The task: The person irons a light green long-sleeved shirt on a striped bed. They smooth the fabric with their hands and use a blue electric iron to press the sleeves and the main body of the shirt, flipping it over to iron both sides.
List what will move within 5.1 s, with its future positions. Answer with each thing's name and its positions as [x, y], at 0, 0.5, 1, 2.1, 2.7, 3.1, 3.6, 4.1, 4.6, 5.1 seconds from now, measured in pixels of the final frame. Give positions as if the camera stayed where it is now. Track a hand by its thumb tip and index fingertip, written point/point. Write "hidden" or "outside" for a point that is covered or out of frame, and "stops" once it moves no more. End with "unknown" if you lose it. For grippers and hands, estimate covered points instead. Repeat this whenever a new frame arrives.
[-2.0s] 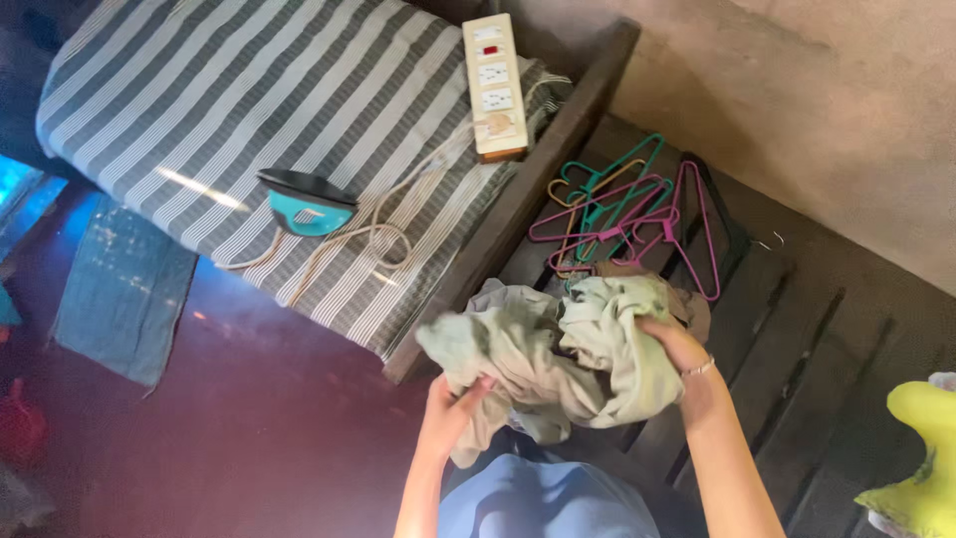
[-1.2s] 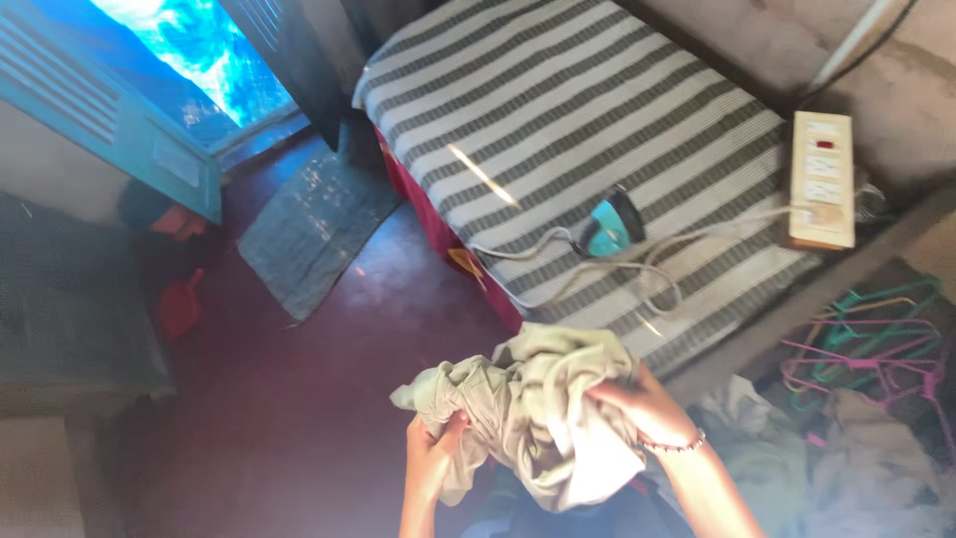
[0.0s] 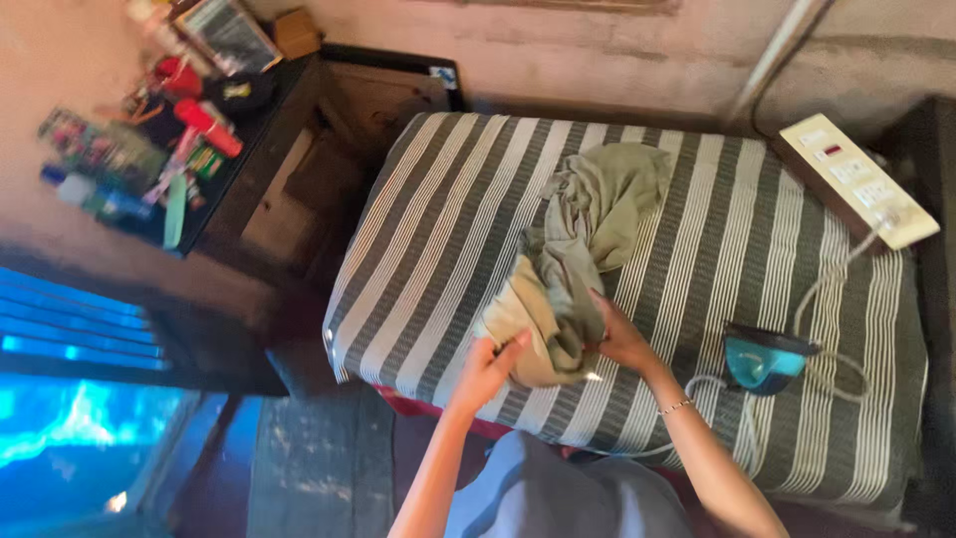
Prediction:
light green shirt: [571, 262] [524, 310] [608, 212] [591, 279] [575, 295] [557, 293] [580, 228] [575, 248] [565, 272] [551, 245]
left hand: [523, 339]/[521, 347] [464, 240]/[463, 216] [522, 156]/[495, 164] [532, 346]/[539, 341] [552, 318]/[552, 298] [507, 255]/[493, 233] [512, 199]/[492, 160] [549, 313]/[541, 303] [514, 344]/[509, 346] [433, 240]/[425, 240]
right hand: [579, 347]/[589, 288] [574, 430]/[565, 421] [691, 243]/[727, 215] [590, 328]/[607, 338] [623, 287]/[644, 272] [600, 238]/[601, 248] [646, 204]/[672, 191] [585, 364]/[591, 381] [570, 351]/[577, 335] [714, 230]/[727, 225]

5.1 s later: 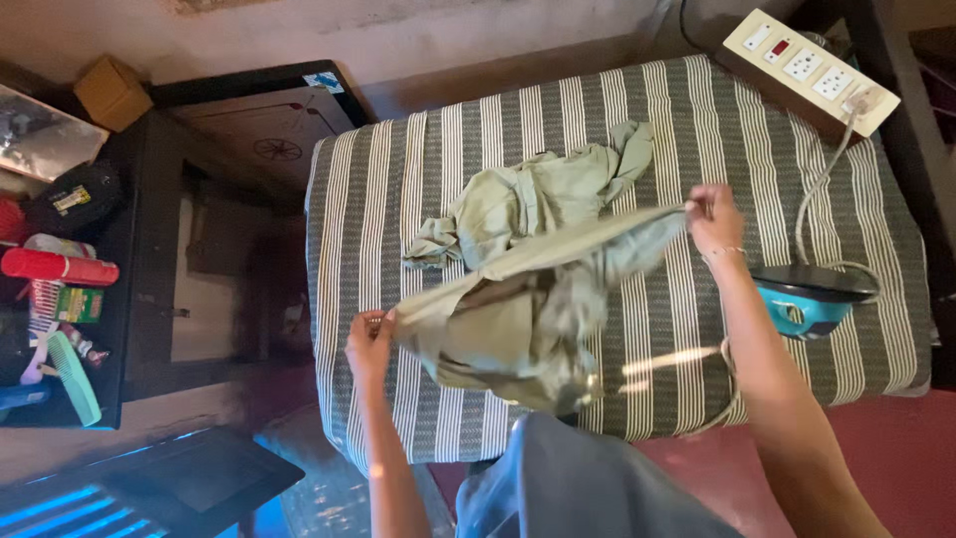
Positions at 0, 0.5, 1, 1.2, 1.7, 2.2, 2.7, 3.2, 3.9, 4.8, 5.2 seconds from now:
light green shirt: [523, 276] [526, 265] [527, 267] [534, 273] [540, 273] [551, 298] [538, 283] [544, 318] [603, 301] [564, 285] [578, 294]
left hand: [392, 320]/[382, 320] [473, 363]/[478, 341] [514, 376]/[519, 353] [470, 402]/[466, 398] [509, 350]/[500, 322] [500, 379]/[495, 337] [537, 301]/[539, 289] [553, 265]/[556, 249] [585, 258]/[587, 236] [512, 293]/[511, 271] [526, 279]/[521, 255]
right hand: [688, 200]/[699, 188] [564, 348]/[568, 347] [596, 264]/[601, 255] [680, 193]/[681, 190] [562, 342]/[556, 307] [596, 337]/[597, 317] [583, 281]/[593, 271] [665, 443]/[647, 433] [658, 296]/[628, 288] [654, 239]/[638, 225] [655, 204]/[638, 187]

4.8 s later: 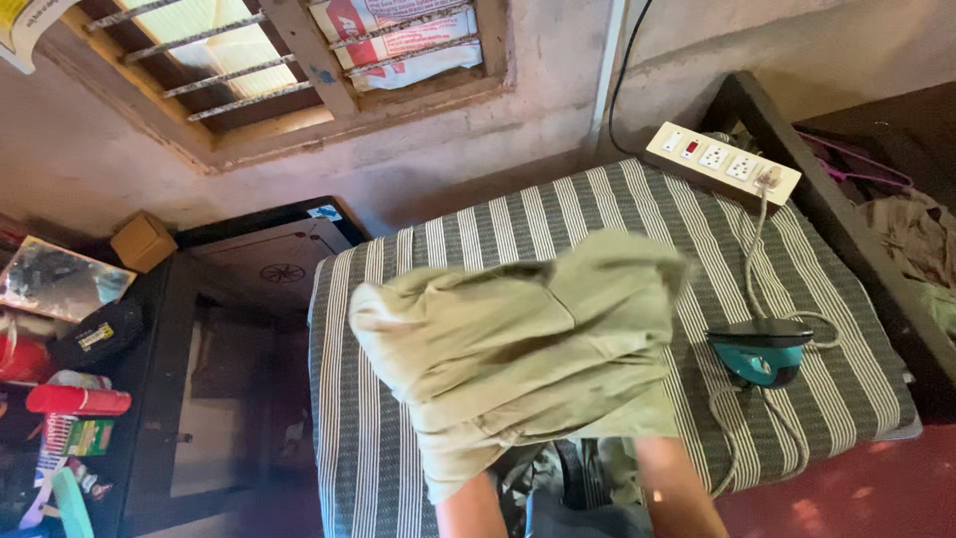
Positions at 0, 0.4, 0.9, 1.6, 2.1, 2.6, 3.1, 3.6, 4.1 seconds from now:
light green shirt: [523, 359] [535, 366] [521, 417] [531, 374] [540, 395] [581, 434] [566, 444] [551, 440] [539, 362]
left hand: [476, 371]/[475, 352] [485, 356]/[481, 335] [477, 357]/[473, 336] [505, 318]/[496, 296] [490, 331]/[482, 309] [490, 332]/[480, 310] [479, 336]/[471, 313] [414, 340]/[403, 319] [298, 361]/[288, 350]
right hand: [593, 309]/[581, 299] [586, 279]/[574, 266] [523, 426]/[518, 407] [553, 402]/[551, 385] [539, 348]/[536, 328] [572, 288]/[570, 265] [574, 354]/[573, 329] [656, 360]/[641, 334] [744, 256]/[724, 233]

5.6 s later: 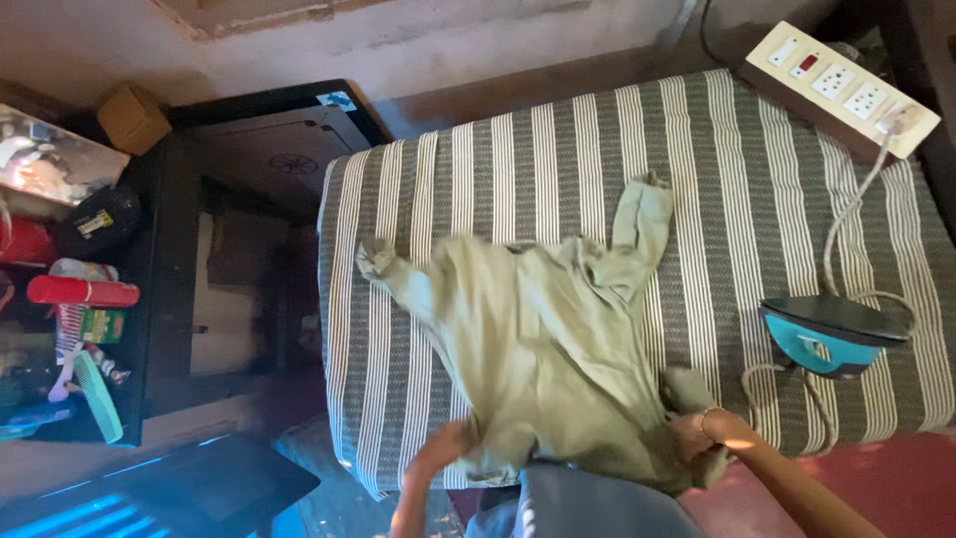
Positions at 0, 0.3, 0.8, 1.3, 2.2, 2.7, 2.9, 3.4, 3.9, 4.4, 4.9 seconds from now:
light green shirt: [545, 351] [541, 374] [556, 359] [542, 327] [526, 364] [526, 392] [524, 395] [532, 369] [517, 370] [511, 380] [513, 382]
left hand: [471, 436]/[470, 428] [463, 366]/[453, 342] [451, 278]/[439, 266] [474, 350]/[444, 335] [557, 263]/[560, 224] [501, 265]/[493, 260] [472, 270]/[457, 259] [514, 253]/[498, 234] [571, 361]/[584, 345] [568, 369]/[572, 362] [523, 255]/[521, 246]
right hand: [649, 418]/[648, 410] [638, 279]/[660, 262] [715, 176]/[723, 172] [634, 332]/[657, 317] [553, 381]/[547, 344] [659, 260]/[674, 248] [660, 260]/[671, 257] [678, 212]/[702, 193] [709, 226]/[713, 216] [704, 227]/[710, 229] [716, 241]/[723, 239]

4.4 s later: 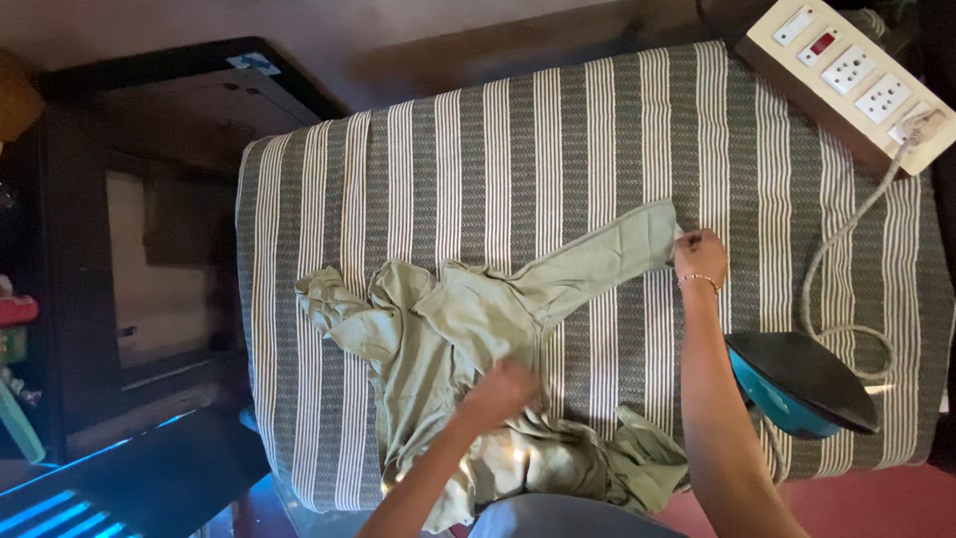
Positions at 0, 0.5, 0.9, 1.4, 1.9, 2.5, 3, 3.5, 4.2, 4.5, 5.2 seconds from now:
blue electric iron: [798, 384] [798, 384] [798, 384] [798, 384] [784, 407] [645, 345] [522, 283] [510, 282] [579, 298] [608, 275] [654, 304]
left hand: [522, 400]/[527, 393] [475, 276]/[472, 266] [474, 251]/[463, 252] [535, 306]/[528, 287] [563, 354]/[564, 325] [517, 353]/[509, 322] [506, 353]/[496, 323] stops
right hand: [680, 239]/[687, 241] [691, 256]/[699, 255] [640, 247]/[643, 236] [613, 311]/[630, 292] [755, 440]/[804, 429] [637, 342]/[649, 331] [510, 281]/[532, 268] [500, 274]/[521, 264] [567, 285]/[584, 292] [600, 255]/[622, 262] [651, 283]/[664, 306]

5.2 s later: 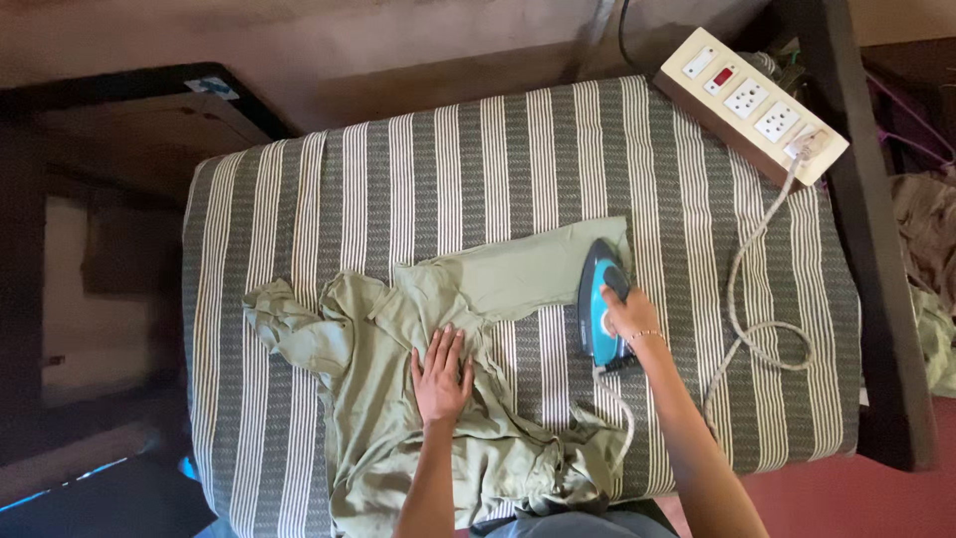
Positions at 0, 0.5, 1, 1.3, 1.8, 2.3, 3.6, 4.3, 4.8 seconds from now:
blue electric iron: [605, 305] [631, 289] [626, 280] [613, 305] [584, 291] [545, 311] [511, 293] [621, 260] [559, 249]
left hand: [467, 361]/[458, 331] [467, 362]/[458, 332] [465, 362]/[456, 332] [465, 359]/[455, 329] [465, 360]/[454, 330] [464, 358]/[455, 329] [451, 364]/[442, 357] [543, 310]/[534, 279] [535, 324]/[535, 302]
right hand: [603, 290]/[615, 313] [634, 272]/[647, 296] [623, 254]/[634, 278] [608, 283]/[618, 305] [578, 273]/[590, 295] [540, 302]/[546, 296] [503, 291]/[513, 285] [624, 259]/[635, 265] [549, 254]/[562, 245]

